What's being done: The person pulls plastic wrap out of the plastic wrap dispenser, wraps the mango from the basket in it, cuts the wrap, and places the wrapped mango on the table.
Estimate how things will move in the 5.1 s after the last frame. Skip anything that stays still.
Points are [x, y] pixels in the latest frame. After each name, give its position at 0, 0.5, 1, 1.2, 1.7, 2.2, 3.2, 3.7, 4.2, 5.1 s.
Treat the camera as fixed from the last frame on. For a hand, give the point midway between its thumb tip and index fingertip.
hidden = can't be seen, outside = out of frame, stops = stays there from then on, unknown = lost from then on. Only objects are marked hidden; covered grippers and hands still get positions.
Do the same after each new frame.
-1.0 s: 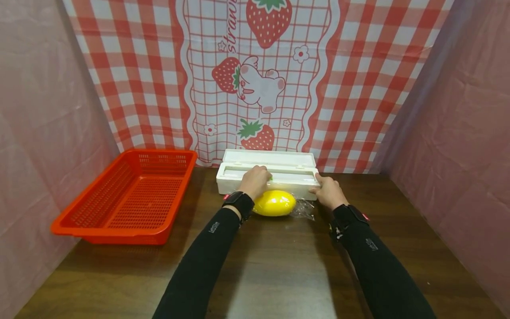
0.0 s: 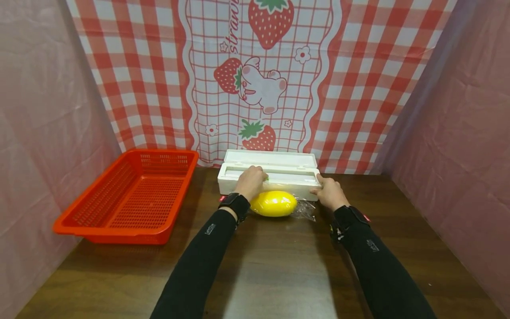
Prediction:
left hand: [270, 180] [266, 180] [264, 180] [263, 179] [261, 179] [259, 180] [254, 181] [253, 178] [251, 179] [247, 179]

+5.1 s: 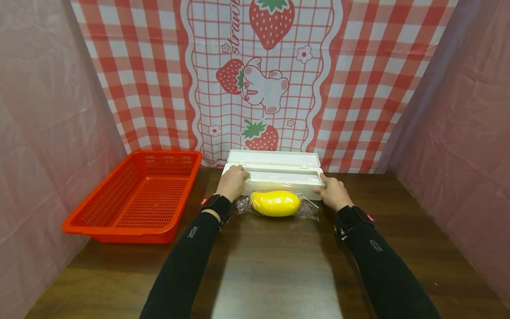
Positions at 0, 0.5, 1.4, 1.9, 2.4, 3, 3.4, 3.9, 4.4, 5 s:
left hand: [250, 179] [250, 178] [247, 178] [244, 179] [242, 178] [240, 177] [239, 176] [234, 176] stops

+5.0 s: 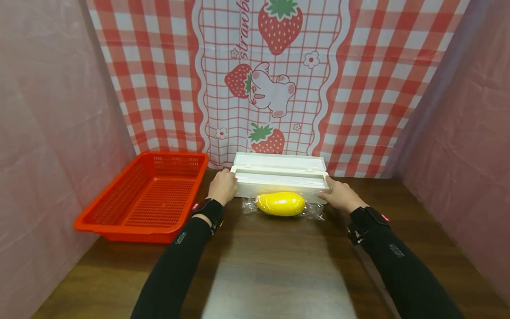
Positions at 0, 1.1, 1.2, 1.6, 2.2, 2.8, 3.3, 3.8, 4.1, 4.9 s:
yellow mango: [280, 204] [280, 204] [282, 203] [282, 203] [281, 203] [279, 209] [278, 218] [278, 226] stops
clear plastic wrap sheet: [283, 204] [283, 204] [284, 203] [283, 203] [281, 203] [279, 209] [277, 217] [277, 225] stops
left hand: [240, 178] [278, 195] [280, 196] [281, 199] [280, 206] [279, 212] [277, 219] [276, 227] [277, 227] [285, 230]
right hand: [325, 183] [299, 190] [296, 193] [292, 198] [290, 203] [288, 210] [287, 219] [287, 226] [287, 229] [286, 231]

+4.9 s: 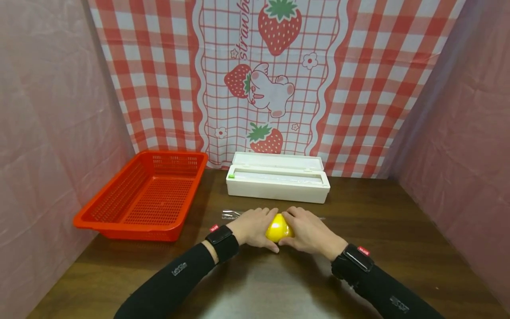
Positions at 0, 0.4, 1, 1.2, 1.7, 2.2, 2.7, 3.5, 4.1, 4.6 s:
yellow mango: [277, 228] [276, 227] [275, 228] [273, 228] [271, 229] [278, 226] [281, 215] [273, 203] [266, 209] [265, 214]
clear plastic wrap sheet: [276, 225] [275, 226] [274, 226] [273, 226] [271, 227] [269, 224] [271, 212] [265, 199] [257, 202] [260, 210]
left hand: [284, 229] [282, 229] [281, 228] [278, 230] [270, 229] [252, 223] [246, 213] [273, 199] [267, 193] [265, 194]
right hand: [284, 230] [281, 227] [276, 226] [276, 228] [280, 230] [288, 228] [290, 220] [278, 211] [273, 217] [272, 221]

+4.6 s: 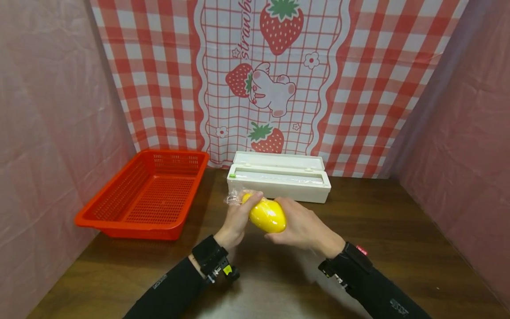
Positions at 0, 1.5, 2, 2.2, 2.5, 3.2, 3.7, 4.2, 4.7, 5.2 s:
yellow mango: [266, 214] [269, 227] [270, 232] [271, 233] [270, 235] [271, 234] [275, 219] [271, 205] [271, 197] [277, 207]
clear plastic wrap sheet: [261, 210] [269, 227] [270, 232] [271, 233] [271, 234] [272, 234] [283, 217] [281, 200] [280, 190] [285, 200]
left hand: [266, 193] [273, 211] [280, 235] [276, 240] [274, 239] [272, 235] [272, 226] [272, 216] [277, 211] [283, 221]
right hand: [273, 221] [275, 231] [277, 235] [276, 236] [275, 237] [274, 235] [304, 191] [318, 185] [301, 194] [296, 191]

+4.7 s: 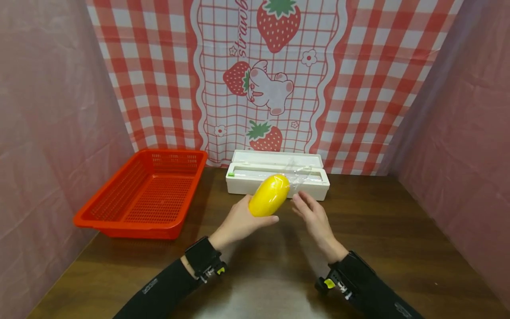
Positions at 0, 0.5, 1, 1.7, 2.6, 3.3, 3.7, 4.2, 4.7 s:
yellow mango: [269, 196] [275, 205] [284, 215] [283, 217] [277, 225] [278, 232] [277, 235] [277, 234] [276, 228]
clear plastic wrap sheet: [278, 189] [283, 198] [290, 210] [289, 214] [277, 225] [278, 232] [277, 235] [277, 234] [276, 228]
left hand: [275, 209] [282, 219] [287, 227] [281, 229] [273, 233] [275, 236] [276, 239] [279, 238] [280, 230]
right hand: [300, 192] [295, 189] [298, 189] [294, 195] [284, 215] [281, 222] [280, 227] [279, 226] [279, 222]

